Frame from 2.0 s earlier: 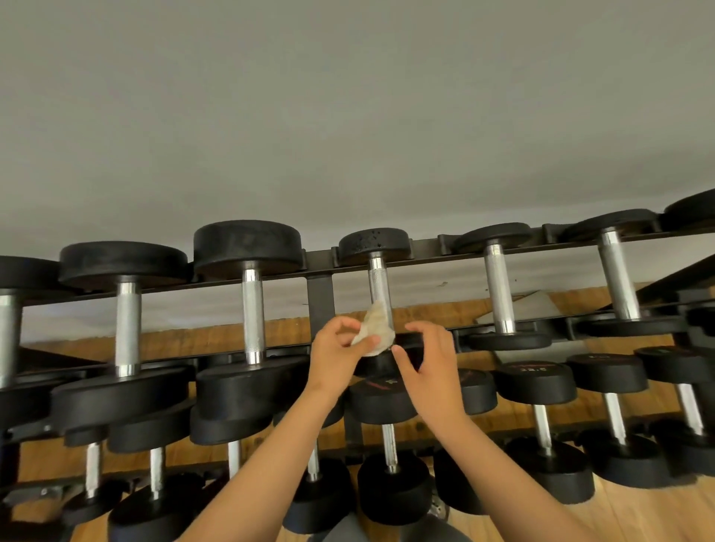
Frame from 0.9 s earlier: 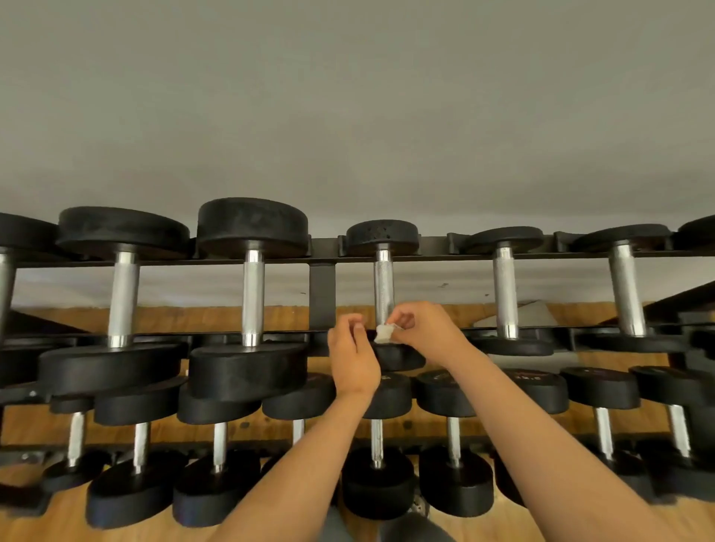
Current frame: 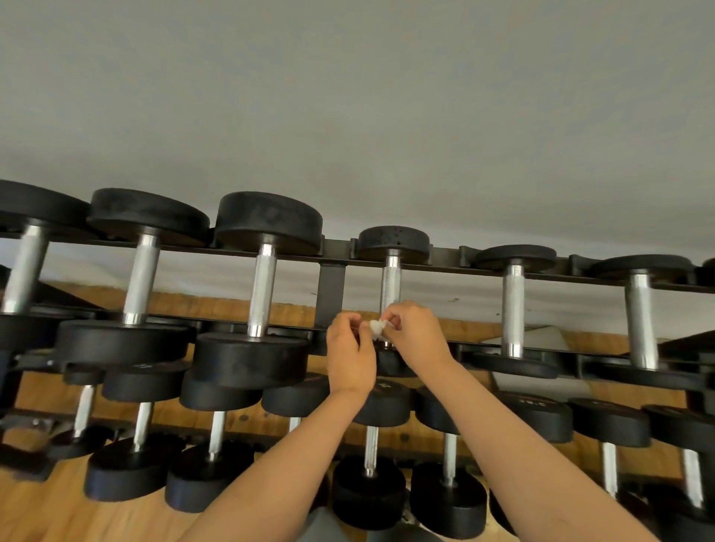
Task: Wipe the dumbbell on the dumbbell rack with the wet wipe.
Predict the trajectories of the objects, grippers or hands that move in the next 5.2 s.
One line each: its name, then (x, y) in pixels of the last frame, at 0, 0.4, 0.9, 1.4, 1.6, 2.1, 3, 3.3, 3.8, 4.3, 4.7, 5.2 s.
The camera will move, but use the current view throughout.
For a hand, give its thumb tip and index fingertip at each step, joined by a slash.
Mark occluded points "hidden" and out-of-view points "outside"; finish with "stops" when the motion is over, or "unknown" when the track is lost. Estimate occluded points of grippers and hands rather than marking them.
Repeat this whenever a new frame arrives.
crumpled white wet wipe: (377, 329) (390, 338) (386, 328) (389, 318) (389, 333) (389, 316) (385, 290) (387, 285) (397, 264) (406, 270) (408, 269) (400, 266)
right hand: (381, 326)/(379, 326) (394, 337)/(389, 338) (392, 325)/(387, 325) (393, 315)/(388, 315) (392, 329)/(387, 329) (392, 312)/(388, 310) (388, 289)/(386, 289) (389, 285)/(388, 280) (401, 265)/(400, 261) (405, 272)/(397, 273) (411, 267)/(408, 258) (402, 267)/(399, 268)

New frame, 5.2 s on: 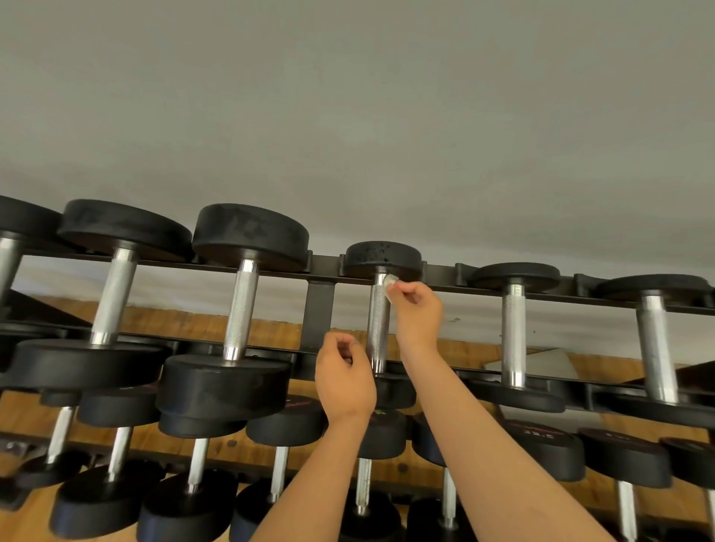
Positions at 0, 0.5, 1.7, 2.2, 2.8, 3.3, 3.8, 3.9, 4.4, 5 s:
crumpled white wet wipe: (390, 284) (394, 290) (393, 302) (392, 341) (388, 353) (389, 346) (389, 329) (389, 334) (391, 297) (400, 242)
right hand: (392, 285)/(389, 286) (394, 274)/(389, 279) (389, 302)/(390, 304) (384, 339)/(389, 342) (381, 358)/(388, 360) (382, 345)/(388, 347) (386, 318)/(385, 318) (387, 327)/(381, 327) (390, 281)/(385, 283) (413, 241)/(408, 233)

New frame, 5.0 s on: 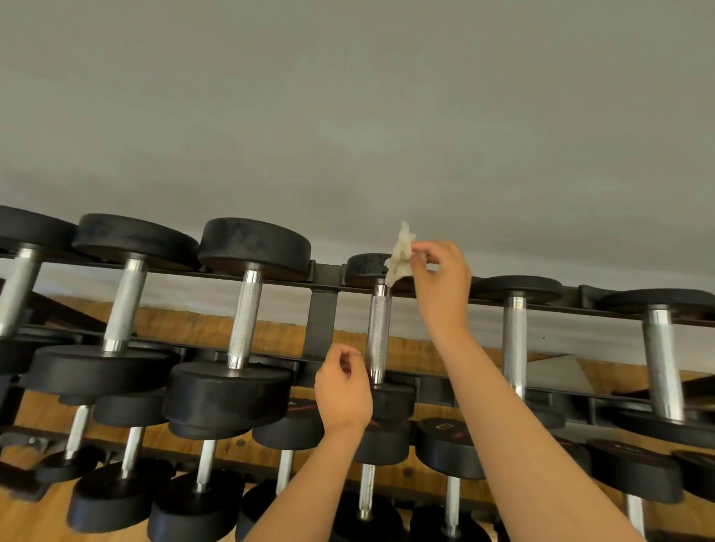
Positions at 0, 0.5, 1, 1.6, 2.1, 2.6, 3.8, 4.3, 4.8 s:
crumpled white wet wipe: (400, 255) (389, 261) (389, 269) (399, 274) (411, 270) (418, 277) (423, 283) (409, 271) (390, 265)
right hand: (413, 254)/(408, 246) (385, 260)/(385, 247) (391, 269)/(390, 266) (404, 271)/(403, 272) (418, 259)/(412, 262) (424, 272)/(418, 268) (426, 279)/(418, 273) (417, 261)/(408, 256) (386, 272)/(392, 261)

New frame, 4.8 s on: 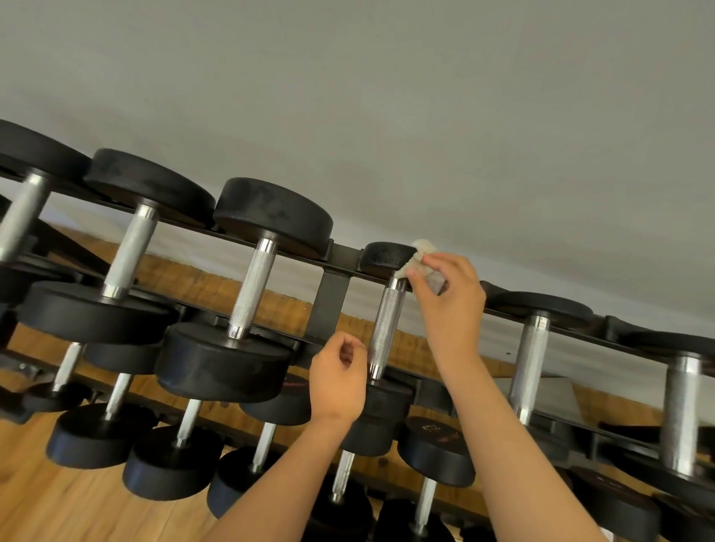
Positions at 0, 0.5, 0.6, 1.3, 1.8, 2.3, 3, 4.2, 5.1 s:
crumpled white wet wipe: (416, 259) (401, 255) (394, 244) (385, 255) (401, 255) (399, 269) (383, 252) (361, 262) (365, 254)
left hand: (358, 346)/(367, 351) (357, 344)/(366, 352) (357, 344)/(365, 352) (352, 324)/(355, 318) (393, 258)/(400, 240) (386, 259)/(392, 254) (388, 250)/(383, 236) (362, 264)/(369, 254) (364, 255)/(371, 243)
right hand: (410, 267)/(418, 256) (398, 261)/(398, 254) (394, 246)/(394, 243) (385, 257)/(381, 255) (395, 260)/(400, 239) (382, 360)/(379, 351) (388, 352)/(383, 356) stops

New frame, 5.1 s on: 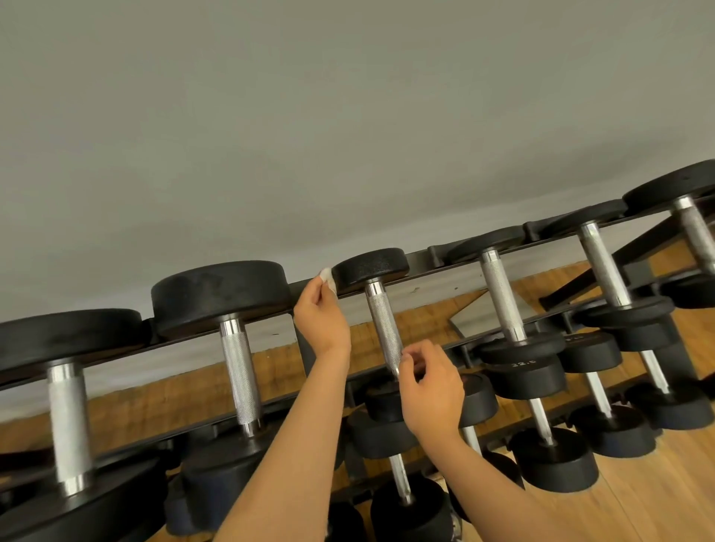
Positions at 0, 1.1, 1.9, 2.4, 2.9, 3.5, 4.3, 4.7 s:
crumpled white wet wipe: (327, 280) (392, 252) (481, 319) (520, 250) (505, 230) (508, 230) (490, 229) (473, 235)
left hand: (328, 282)/(327, 268) (393, 267)/(400, 251) (487, 329)/(481, 310) (521, 267)/(527, 245) (507, 247)/(509, 232) (507, 237)/(510, 233) (490, 230)/(489, 231) (468, 238)/(472, 242)
right hand: (406, 356)/(401, 359) (407, 355)/(402, 361) (523, 322)/(517, 313) (519, 312)/(516, 305) (526, 312)/(514, 300) (517, 315)/(515, 300) stops

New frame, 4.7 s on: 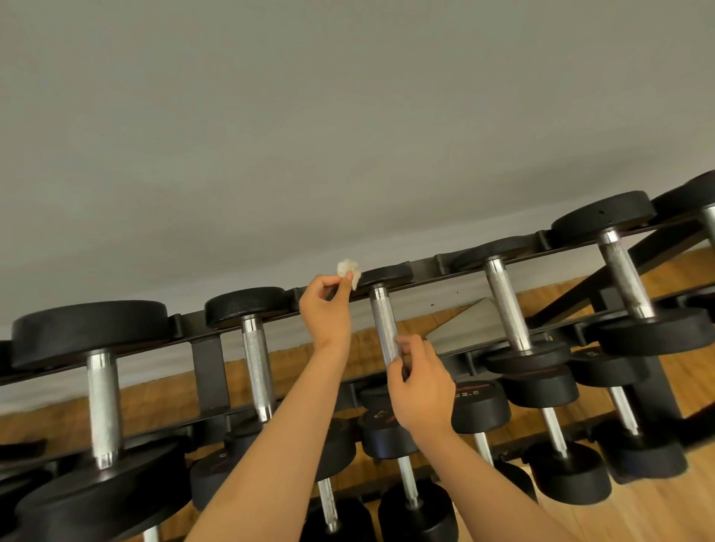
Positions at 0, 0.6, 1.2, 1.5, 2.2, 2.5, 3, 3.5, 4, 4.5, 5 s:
crumpled white wet wipe: (350, 273) (341, 288) (349, 281) (352, 276) (335, 282) (336, 283) (339, 282) (339, 283) (338, 283) (362, 330) (390, 337)
left hand: (347, 276)/(348, 280) (339, 292)/(338, 292) (353, 289)/(348, 284) (352, 279)/(349, 277) (336, 289)/(336, 282) (338, 290)/(337, 283) (335, 290)/(339, 285) (338, 291)/(340, 292) (338, 291)/(342, 288) (354, 337)/(359, 334) (392, 356)/(401, 343)
right hand: (395, 357)/(397, 341) (396, 357)/(397, 343) (397, 356)/(396, 342) (397, 355)/(396, 342) (396, 355)/(396, 342) (398, 356)/(397, 342) (398, 356)/(396, 343) (398, 358)/(399, 344) (396, 357)/(398, 345) (408, 358)/(416, 335) (393, 359)/(394, 319)

